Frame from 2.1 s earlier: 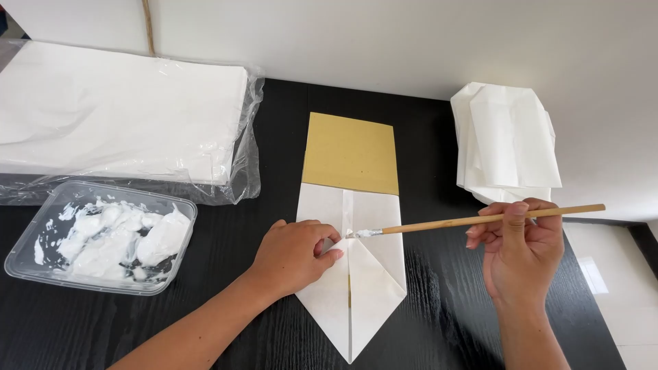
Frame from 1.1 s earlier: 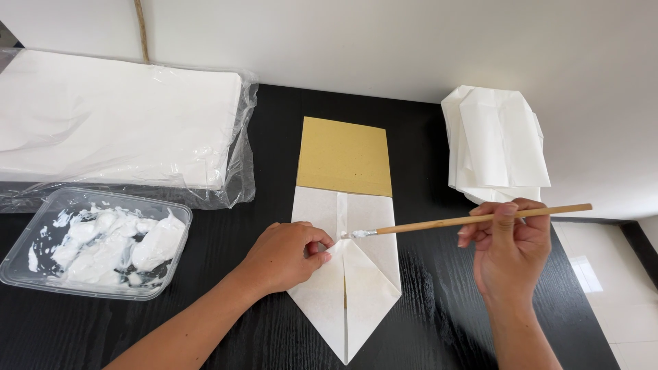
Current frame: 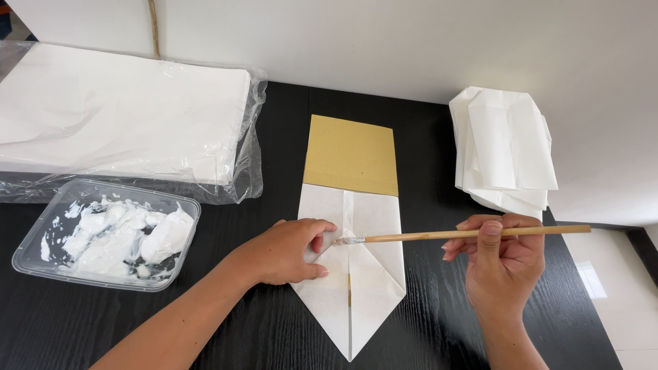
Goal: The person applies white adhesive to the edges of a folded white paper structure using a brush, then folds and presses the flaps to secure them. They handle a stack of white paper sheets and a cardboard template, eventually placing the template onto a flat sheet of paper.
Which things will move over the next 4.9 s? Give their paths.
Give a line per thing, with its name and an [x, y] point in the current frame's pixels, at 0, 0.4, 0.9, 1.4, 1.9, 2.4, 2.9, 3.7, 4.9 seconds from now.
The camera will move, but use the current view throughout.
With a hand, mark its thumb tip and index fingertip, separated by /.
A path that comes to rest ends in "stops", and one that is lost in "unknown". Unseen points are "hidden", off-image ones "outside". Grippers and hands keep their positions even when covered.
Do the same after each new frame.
wooden-handled glue brush: [461, 234] [458, 243] [464, 243] [490, 237] [456, 240] [485, 231] [490, 232] [484, 232] [509, 232]
left hand: [327, 274]/[335, 232] [327, 275]/[329, 249] [327, 276]/[332, 252] [327, 276]/[336, 250] stops
right hand: [492, 221]/[496, 227] [494, 228]/[494, 235] [493, 231]/[500, 234] [519, 222]/[525, 228] [489, 227]/[491, 232] [519, 216]/[520, 222] [523, 213]/[526, 221] [518, 206]/[517, 214] [551, 213]/[547, 222]

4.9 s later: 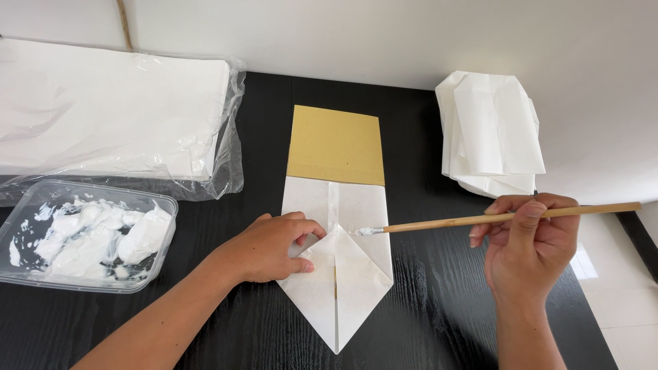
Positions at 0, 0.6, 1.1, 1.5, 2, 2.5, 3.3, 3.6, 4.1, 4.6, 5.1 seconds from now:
wooden-handled glue brush: [493, 219] [462, 208] [468, 215] [475, 216] [477, 219] [498, 222] [293, 173] [175, 181] [180, 195] stops
folded white paper bag with cardboard insert: [334, 228] [334, 228] [334, 229] [335, 229] [334, 229] [335, 227] [328, 227] [341, 212] [325, 240] [328, 231] [332, 232]
left hand: [313, 269]/[324, 241] [312, 268]/[325, 242] [311, 270]/[324, 242] [312, 268]/[324, 242] [312, 270]/[325, 242] [312, 268]/[324, 243] [315, 267]/[324, 240] [324, 263]/[316, 244] [311, 270]/[317, 236] [304, 271]/[313, 244] [303, 276]/[312, 257]
right hand: [536, 198]/[531, 207] [506, 191]/[503, 194] [504, 196]/[502, 199] [515, 200]/[513, 201] [507, 202]/[508, 204] [528, 205]/[530, 205] [346, 156]/[339, 147] [188, 151]/[198, 150] [232, 145]/[260, 161] [369, 286]/[360, 233] [364, 289]/[354, 262]

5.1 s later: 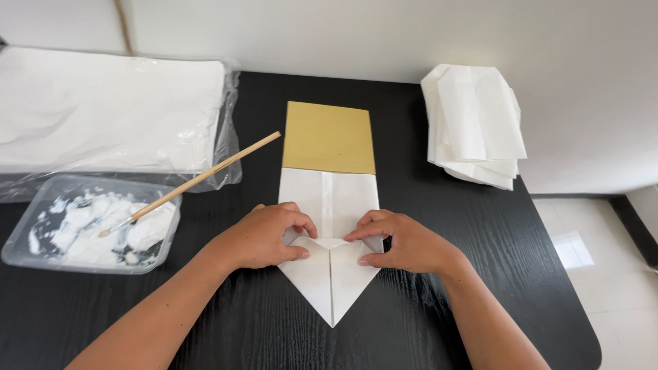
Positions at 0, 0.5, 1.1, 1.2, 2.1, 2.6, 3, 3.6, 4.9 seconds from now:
left hand: [303, 255]/[311, 239] [299, 279]/[308, 251] [304, 286]/[322, 256] [305, 285]/[320, 255] [341, 316]/[336, 255] [344, 326]/[331, 260] [344, 338]/[332, 268] [301, 266]/[310, 242] [266, 254]/[275, 257]
right hand: [361, 265]/[351, 242] [363, 263]/[346, 252] [329, 261]/[345, 253] [324, 266]/[346, 253] [342, 250]/[352, 246] [341, 256]/[353, 246] [341, 248]/[353, 247] [368, 233]/[362, 224] [406, 198]/[410, 181]

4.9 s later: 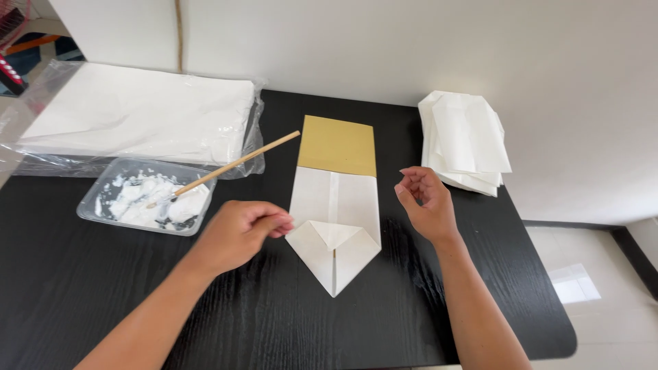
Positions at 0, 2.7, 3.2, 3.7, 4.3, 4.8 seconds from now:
right hand: [400, 186]/[403, 173] [374, 217]/[375, 189] [373, 204]/[363, 201] [360, 259]/[349, 227] [348, 289]/[336, 229] [349, 286]/[339, 230]

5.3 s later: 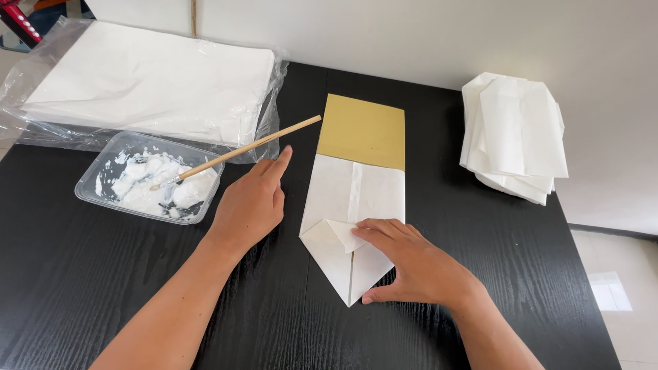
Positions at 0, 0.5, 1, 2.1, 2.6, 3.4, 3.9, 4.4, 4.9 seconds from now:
folded white paper bag with cardboard insert: [354, 200] [353, 200] [354, 200] [384, 195] [367, 190] [358, 200] stops
left hand: [276, 187]/[288, 151] [277, 190]/[291, 158] [293, 192]/[291, 204] [275, 207]/[304, 189] [335, 302]/[344, 217] [335, 291]/[346, 235] [334, 296]/[347, 237] [325, 278]/[346, 235] [330, 292]/[347, 240]
right hand: [363, 301]/[354, 232] [360, 300]/[353, 233] [360, 298]/[353, 231] [390, 299]/[387, 223] [362, 288]/[363, 221] [351, 282]/[349, 276] [343, 295]/[349, 290] [346, 287]/[349, 288] [344, 290]/[344, 289]

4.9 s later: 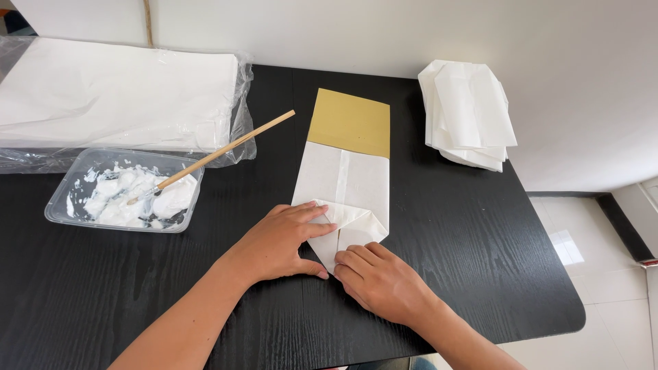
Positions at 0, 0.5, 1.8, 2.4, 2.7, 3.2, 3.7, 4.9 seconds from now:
folded white paper bag with cardboard insert: [341, 188] [341, 185] [338, 183] [340, 182] [341, 180] [337, 175] stops
left hand: [327, 279]/[336, 228] [332, 257]/[324, 254] [327, 236]/[324, 233] [319, 234]/[336, 232] [316, 237]/[334, 232] [309, 225]/[327, 224] [322, 229]/[324, 227] [315, 222]/[322, 222]
right hand: [341, 273]/[342, 272] [348, 259]/[349, 250] [357, 247]/[357, 243] [359, 246]/[346, 234] [361, 244]/[348, 238] [358, 238]/[350, 230] [357, 237]/[346, 227] [360, 229]/[347, 218]

